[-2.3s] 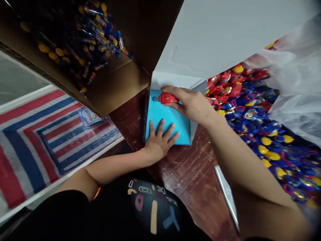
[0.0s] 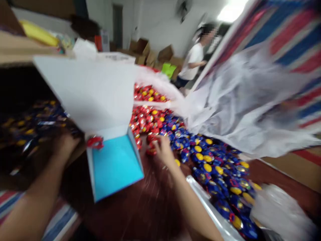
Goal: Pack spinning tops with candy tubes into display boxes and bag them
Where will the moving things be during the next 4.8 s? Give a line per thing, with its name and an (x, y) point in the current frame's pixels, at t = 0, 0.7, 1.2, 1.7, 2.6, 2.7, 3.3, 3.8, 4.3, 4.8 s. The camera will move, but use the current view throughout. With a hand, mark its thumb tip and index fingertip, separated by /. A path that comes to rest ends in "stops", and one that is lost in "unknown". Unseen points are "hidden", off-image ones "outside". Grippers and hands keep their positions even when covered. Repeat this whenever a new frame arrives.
red spinning top: (153, 142) (128, 169) (102, 180) (112, 182) (112, 157) (112, 158) (102, 153) stops
red spinning top: hidden hidden hidden hidden hidden hidden hidden (151, 140) (116, 199) (114, 192)
candy tube: hidden (63, 167) (90, 187) (105, 188) (106, 158) (108, 160) (104, 160) hidden hidden hidden
candy tube: hidden hidden hidden hidden hidden hidden hidden (80, 164) (102, 201) (100, 197)
left hand: (82, 133)/(74, 130) (72, 165)/(71, 161) (86, 193)/(90, 188) (101, 191)/(109, 184) (113, 195)/(125, 190) (111, 195)/(123, 189) (114, 195)/(122, 188) (81, 167)/(79, 161) (103, 207)/(108, 203) (100, 201)/(104, 188)
right hand: (156, 142)/(156, 138) (128, 165)/(133, 155) (104, 196)/(104, 174) (106, 186)/(114, 177) (113, 163)/(109, 152) (113, 165)/(106, 152) (97, 154)/(96, 147) (148, 150)/(153, 141) (113, 208)/(113, 200) (115, 187)/(120, 174)

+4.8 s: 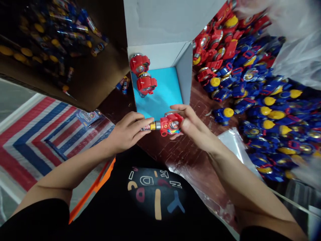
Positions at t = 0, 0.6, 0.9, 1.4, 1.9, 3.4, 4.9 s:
red spinning top: (171, 125) (178, 104) (157, 104) (157, 101) stops
red spinning top: hidden hidden hidden (211, 65) (189, 132) (164, 133) (145, 115)
candy tube: (148, 127) (152, 106) hidden hidden hidden hidden hidden
candy tube: hidden hidden hidden (120, 86) (149, 132) (152, 126) hidden
candy tube: hidden hidden hidden hidden hidden (123, 83) (140, 103)
left hand: (148, 129)/(153, 120) (148, 129)/(122, 97) (156, 129)/(138, 104) (128, 90)/(126, 89) (150, 139)/(155, 129) (152, 116)/(163, 109) (132, 104)/(131, 92)
right hand: (172, 120)/(166, 110) (177, 117)/(177, 96) (160, 111)/(143, 110) (204, 72)/(200, 67) (182, 143)/(182, 121) (171, 128)/(163, 128) (198, 85)/(171, 69)

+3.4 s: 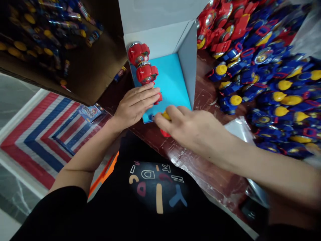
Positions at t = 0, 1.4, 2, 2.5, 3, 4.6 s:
red spinning top: (166, 125) (148, 107) stops
red spinning top: hidden hidden hidden hidden (216, 122) (193, 105)
candy tube: (120, 74) (138, 94) (109, 71) (199, 123) (192, 123) hidden
left hand: (152, 107)/(163, 99) (130, 95)/(129, 83) (112, 72)/(109, 68) (192, 131)/(195, 127) (184, 130)/(195, 115) (102, 23)/(95, 25)
right hand: (172, 119)/(164, 120) (200, 71)/(172, 56) (203, 57)/(218, 32) unknown

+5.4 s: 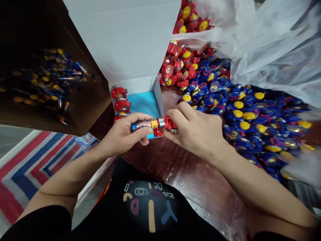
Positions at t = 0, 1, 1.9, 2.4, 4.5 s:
red spinning top: (171, 123) (170, 110) (168, 121) stops
blue spinning top: hidden hidden (199, 118) (200, 122) (193, 111)
candy tube: (144, 125) (155, 117) hidden hidden hidden
left hand: (154, 129)/(152, 121) (97, 92)/(108, 83) (137, 103)/(128, 91) (132, 156)/(110, 117) (92, 88)/(89, 94)
right hand: (165, 125)/(170, 116) (175, 114)/(173, 99) (193, 123)/(205, 107) (200, 125)/(196, 106) (180, 124)/(186, 100)

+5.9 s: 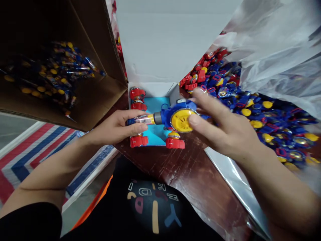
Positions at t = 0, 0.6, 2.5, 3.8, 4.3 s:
blue spinning top: (180, 117) (180, 98) (154, 95) stops
blue spinning top: hidden hidden (218, 114) (164, 110) (154, 109)
candy tube: (141, 120) (151, 106) hidden hidden hidden
left hand: (149, 128)/(154, 121) (151, 115)/(156, 95) (133, 111)/(142, 101) (143, 113)/(150, 100) (99, 87)/(95, 78)
right hand: (180, 133)/(183, 96) (183, 101)/(180, 84) (224, 118)/(210, 101) (165, 114)/(160, 98) (151, 114)/(156, 96)

